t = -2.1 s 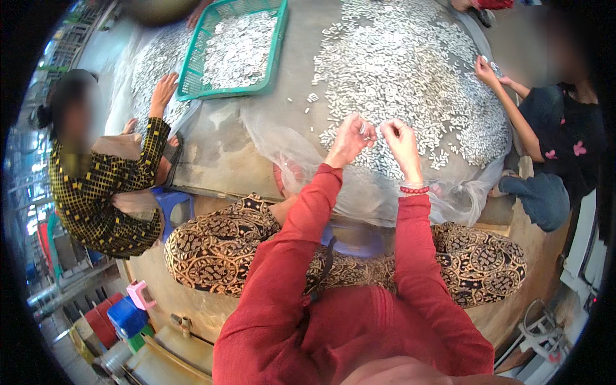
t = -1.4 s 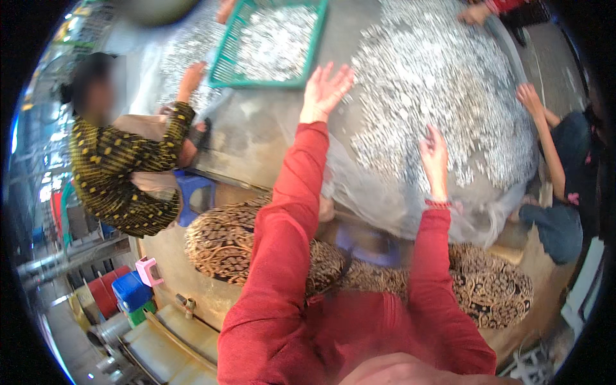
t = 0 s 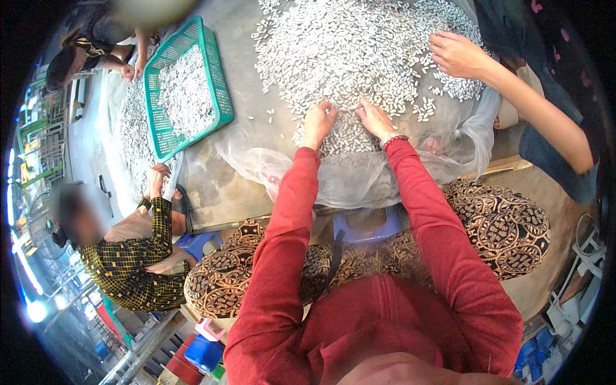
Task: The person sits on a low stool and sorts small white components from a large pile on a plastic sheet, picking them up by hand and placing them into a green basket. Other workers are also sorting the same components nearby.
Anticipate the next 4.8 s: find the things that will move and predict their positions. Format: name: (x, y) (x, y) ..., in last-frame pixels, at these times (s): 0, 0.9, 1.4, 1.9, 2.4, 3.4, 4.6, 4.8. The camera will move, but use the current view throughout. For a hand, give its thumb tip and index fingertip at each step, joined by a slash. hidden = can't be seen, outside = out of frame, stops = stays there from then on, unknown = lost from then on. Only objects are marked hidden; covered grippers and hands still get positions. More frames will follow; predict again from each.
handful of small white components: hidden (319, 92) (318, 116) (316, 115) (315, 114) hidden hidden hidden
left hand: (335, 109)/(329, 110) (328, 92)/(321, 87) (313, 103)/(322, 102) (350, 114)/(346, 115) (308, 112)/(314, 105) (201, 93)/(209, 78) (312, 100)/(303, 94) (313, 98)/(305, 94)
right hand: (358, 112)/(362, 106) (359, 116)/(362, 108) (376, 103)/(374, 101) (399, 93)/(392, 91) (375, 107)/(380, 100) (358, 83)/(355, 60) (391, 107)/(396, 90) (382, 104)/(388, 90)

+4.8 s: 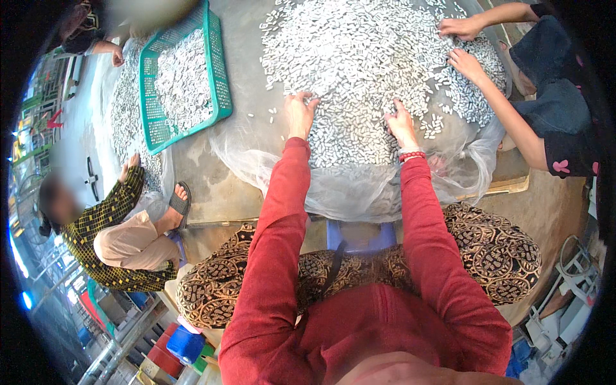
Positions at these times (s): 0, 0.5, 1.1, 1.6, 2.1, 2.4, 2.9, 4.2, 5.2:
left hand: (317, 102)/(309, 96) (314, 111)/(307, 112) (348, 101)/(341, 95) (329, 105)/(331, 104) (348, 106)/(348, 100) (351, 100)/(353, 97) (328, 101)/(333, 99) (348, 136)/(336, 126) (364, 102)/(356, 97)
right hand: (385, 115)/(393, 101) (364, 114)/(373, 107) (371, 122)/(370, 117) (365, 128)/(364, 112) (345, 142)/(340, 128) (352, 137)/(349, 121) (389, 105)/(396, 104) (365, 122)/(369, 121) (390, 107)/(394, 112)

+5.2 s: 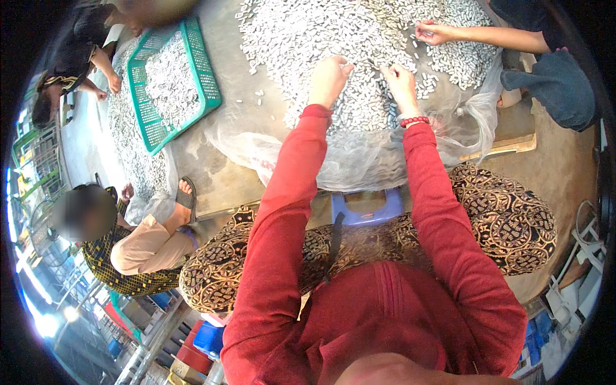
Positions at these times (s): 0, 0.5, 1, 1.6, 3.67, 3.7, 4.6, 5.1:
handful of small white components: hidden hidden (292, 84) hidden (328, 102) (327, 101) (315, 93) (314, 92)
left hand: (351, 69)/(343, 65) (335, 97)/(328, 98) (288, 76)/(291, 71) (343, 79)/(341, 78) (319, 91)/(325, 90) (319, 91)/(325, 90) (301, 84)/(308, 76) (303, 82)/(310, 74)
right hand: (381, 71)/(386, 76) (372, 65)/(378, 63) (347, 93)/(347, 85) (389, 71)/(385, 75) (349, 63)/(340, 63) (348, 63)/(340, 62) (346, 69)/(340, 66) (344, 71)/(339, 68)

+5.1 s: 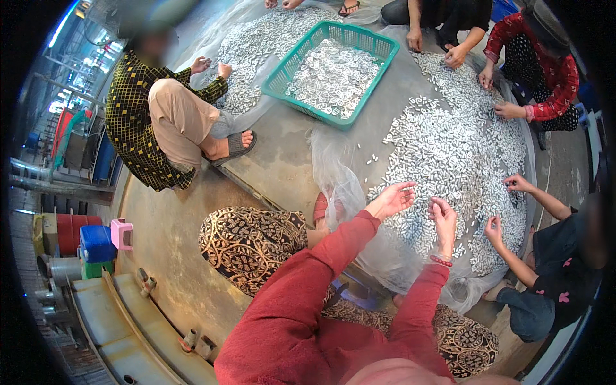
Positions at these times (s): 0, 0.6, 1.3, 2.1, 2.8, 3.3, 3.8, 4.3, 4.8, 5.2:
left hand: (407, 184)/(414, 184) (407, 180)/(413, 181) (401, 181)/(407, 181) (415, 209)/(415, 207) (410, 211)/(409, 204) (400, 202)/(398, 196) (408, 194)/(404, 194) (402, 183)/(400, 188) (427, 194)/(426, 184) (416, 180)/(415, 183)
right hand: (435, 204)/(432, 199) (447, 203)/(449, 192) (459, 239)/(466, 234) (479, 219)/(481, 212) (442, 211)/(460, 206) (413, 219)/(418, 206) (441, 224)/(445, 220) (430, 205)/(436, 212) (428, 214)/(428, 213) (430, 205)/(429, 210)

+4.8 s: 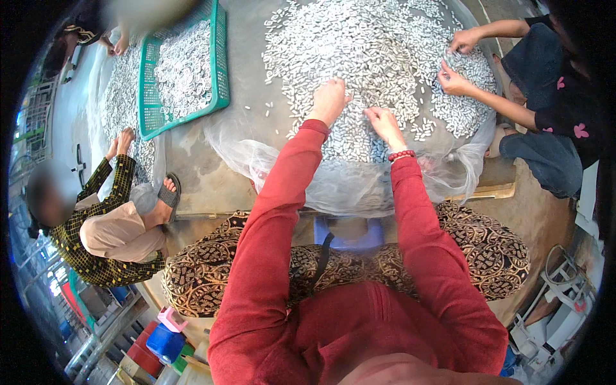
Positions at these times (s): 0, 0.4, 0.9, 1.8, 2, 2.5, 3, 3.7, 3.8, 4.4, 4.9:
handful of small white components: hidden (311, 111) hidden hidden (300, 110) hidden hidden hidden hidden (331, 130) hidden
left hand: (349, 96)/(340, 87) (317, 97)/(318, 100) (345, 123)/(351, 114) (315, 114)/(313, 113) (307, 99)/(309, 104) (351, 124)/(348, 119) (327, 118)/(331, 114) (343, 121)/(341, 118) (341, 117)/(336, 116) (312, 111)/(332, 109) (198, 80)/(211, 65)
right hand: (365, 114)/(366, 112) (363, 102)/(368, 106) (400, 109)/(399, 108) (357, 112)/(358, 112) (386, 94)/(384, 98) (374, 105)/(371, 106) (365, 108)/(364, 110) (353, 120)/(355, 115) (353, 119)/(355, 114) (320, 113)/(322, 112) (374, 80)/(377, 67)

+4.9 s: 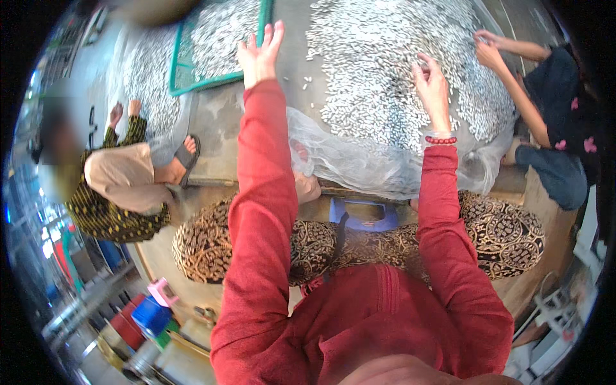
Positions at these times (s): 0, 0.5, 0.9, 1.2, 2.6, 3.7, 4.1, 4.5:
handful of small white components: hidden hidden (358, 86) hidden hidden (370, 99) (262, 33) hidden
left hand: (243, 42)/(258, 31) (391, 91)/(392, 86) (366, 82)/(365, 80) (383, 94)/(388, 87) (351, 72)/(354, 76) (368, 95)/(370, 91) (258, 47)/(269, 35) (314, 78)/(320, 74)
right hand: (413, 69)/(417, 59) (417, 103)/(422, 94) (391, 101)/(395, 99) (414, 102)/(409, 108) (393, 101)/(399, 99) (393, 77)/(387, 74) (383, 72)/(379, 64) (415, 84)/(416, 72)

